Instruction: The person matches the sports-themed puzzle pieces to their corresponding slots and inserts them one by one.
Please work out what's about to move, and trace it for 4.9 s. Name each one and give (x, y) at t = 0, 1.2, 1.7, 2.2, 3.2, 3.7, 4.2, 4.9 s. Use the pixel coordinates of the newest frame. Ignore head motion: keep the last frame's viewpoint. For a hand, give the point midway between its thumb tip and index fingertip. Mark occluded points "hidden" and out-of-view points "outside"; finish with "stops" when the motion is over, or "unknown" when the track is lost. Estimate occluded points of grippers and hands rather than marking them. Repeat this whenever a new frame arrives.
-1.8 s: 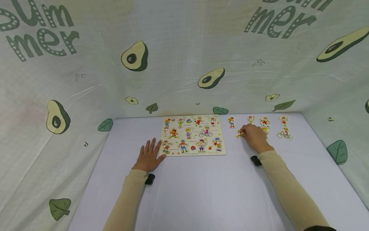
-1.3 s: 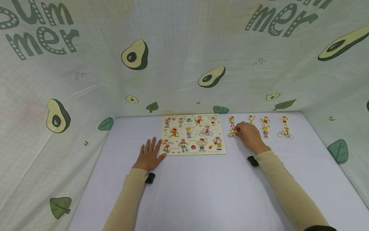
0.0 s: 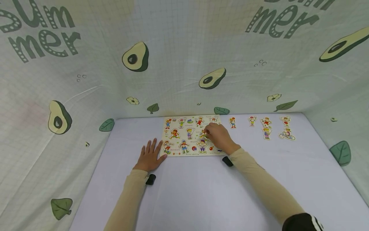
running child puzzle piece: (205, 134) (182, 137) (178, 137) (174, 135) stops
right hand: (206, 135) (182, 137) (179, 136) (174, 134) (174, 134) (178, 132) (203, 130) (238, 132)

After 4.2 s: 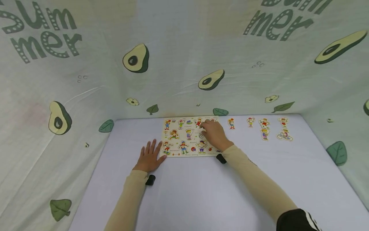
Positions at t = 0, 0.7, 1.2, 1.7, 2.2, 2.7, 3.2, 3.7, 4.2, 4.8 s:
child in purple puzzle piece: (265, 134) (265, 134) hidden hidden hidden (265, 134) (265, 133) (260, 133) (245, 132) (226, 132)
right hand: (202, 131) (237, 133) (255, 134) (262, 133) (264, 133) (267, 134) (269, 134) (264, 132) (249, 132) (229, 131)

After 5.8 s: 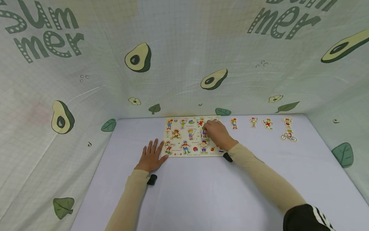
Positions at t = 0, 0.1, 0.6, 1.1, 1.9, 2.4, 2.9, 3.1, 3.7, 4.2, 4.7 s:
child in purple puzzle piece: (205, 132) (203, 132) (197, 133) (192, 133) stops
right hand: (206, 132) (204, 132) (197, 132) (193, 132) (191, 133) (193, 133) (213, 133) (224, 134) (256, 136) (275, 136) (287, 135)

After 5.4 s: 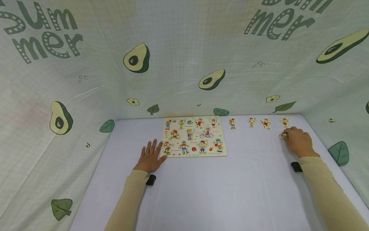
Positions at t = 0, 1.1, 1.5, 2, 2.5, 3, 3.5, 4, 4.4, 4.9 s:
cyclist puzzle piece: (285, 134) (283, 135) (277, 134) (255, 133) (236, 133) (221, 132) (211, 132) (206, 133) stops
right hand: (291, 137) (291, 136) (283, 134) (260, 133) (240, 133) (224, 133) (213, 133) (208, 133) stops

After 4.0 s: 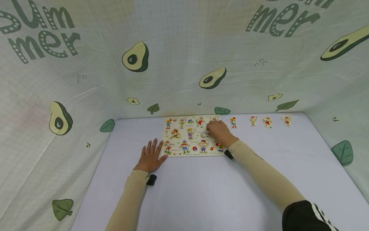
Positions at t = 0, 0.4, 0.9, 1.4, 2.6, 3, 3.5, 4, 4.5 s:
right hand: (209, 133) (208, 133) (208, 134) (223, 132) (282, 128) (290, 125) (295, 122) stops

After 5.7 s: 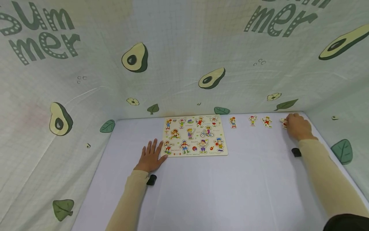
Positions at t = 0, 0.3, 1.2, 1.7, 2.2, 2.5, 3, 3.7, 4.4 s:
child in red puzzle piece: (285, 123) (278, 123) (249, 123) (237, 122) (225, 121) (220, 120) (217, 120) stops
right hand: (294, 122) (284, 122) (254, 123) (240, 122) (228, 120) (223, 119) (219, 120) (217, 121) (215, 120)

